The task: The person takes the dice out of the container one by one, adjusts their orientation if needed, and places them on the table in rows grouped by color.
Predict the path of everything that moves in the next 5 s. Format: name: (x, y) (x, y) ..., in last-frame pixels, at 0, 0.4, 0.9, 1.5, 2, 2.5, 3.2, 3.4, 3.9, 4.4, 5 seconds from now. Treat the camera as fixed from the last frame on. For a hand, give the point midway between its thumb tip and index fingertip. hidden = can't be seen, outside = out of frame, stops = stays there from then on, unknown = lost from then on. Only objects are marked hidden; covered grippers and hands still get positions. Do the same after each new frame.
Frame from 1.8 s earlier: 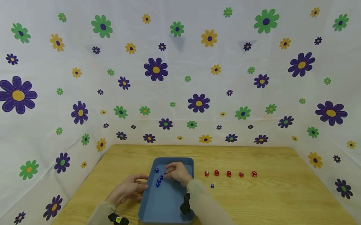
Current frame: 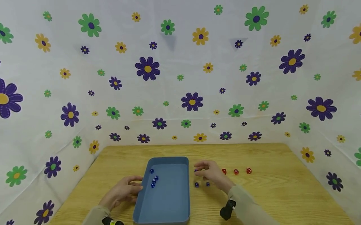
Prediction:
blue die: (196, 171) (207, 173) (217, 178) (218, 182) stops
right hand: (188, 165) (199, 167) (208, 173) (209, 178) (209, 178) (209, 178) (198, 168) (192, 165) (180, 164) (166, 163) (158, 164)

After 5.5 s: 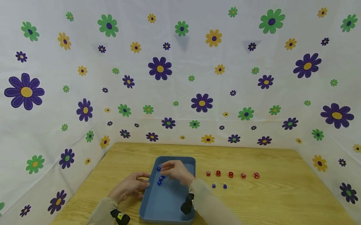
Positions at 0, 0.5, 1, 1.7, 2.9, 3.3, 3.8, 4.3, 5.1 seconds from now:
blue die: (160, 183) (160, 183) (159, 184) (160, 184) (165, 173) (171, 170) (186, 169) (201, 169) (221, 172)
right hand: (157, 166) (155, 174) (155, 177) (155, 177) (160, 168) (166, 163) (180, 162) (194, 161) (213, 165)

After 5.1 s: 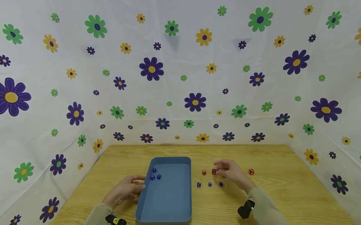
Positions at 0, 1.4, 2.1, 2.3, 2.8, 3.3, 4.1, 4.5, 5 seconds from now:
blue die: (217, 171) (232, 184) stops
right hand: (208, 164) (221, 178) (220, 172) (216, 167) (197, 163) (179, 162) (157, 165) (153, 169) (153, 171)

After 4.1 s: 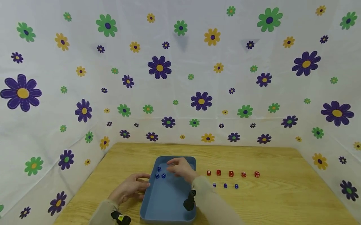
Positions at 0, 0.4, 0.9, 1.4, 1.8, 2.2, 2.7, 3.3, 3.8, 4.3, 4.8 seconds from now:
blue die: (164, 176) (164, 176) (164, 175) (164, 174) (165, 174) (168, 171) (184, 163) (214, 167) (237, 172) (245, 178) (248, 180)
right hand: (162, 163) (158, 167) (159, 170) (159, 169) (160, 168) (162, 166) (177, 159) (205, 161) (226, 166) (233, 172) (236, 175)

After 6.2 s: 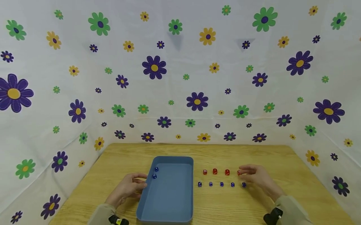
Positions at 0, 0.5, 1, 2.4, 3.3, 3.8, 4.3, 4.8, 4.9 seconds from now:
right hand: (230, 168) (213, 165) (194, 162) (161, 161) (151, 170) (151, 174) stops

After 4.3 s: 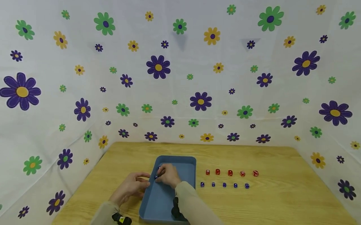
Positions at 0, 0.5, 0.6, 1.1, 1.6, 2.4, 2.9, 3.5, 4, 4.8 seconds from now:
blue die: (156, 177) (157, 177) (157, 177) (161, 173) (174, 167) (195, 169) (209, 168) (228, 167) (245, 171) (257, 183)
right hand: (153, 174) (154, 173) (154, 172) (159, 166) (170, 160) (189, 161) (202, 161) (220, 161) (235, 166) (246, 177)

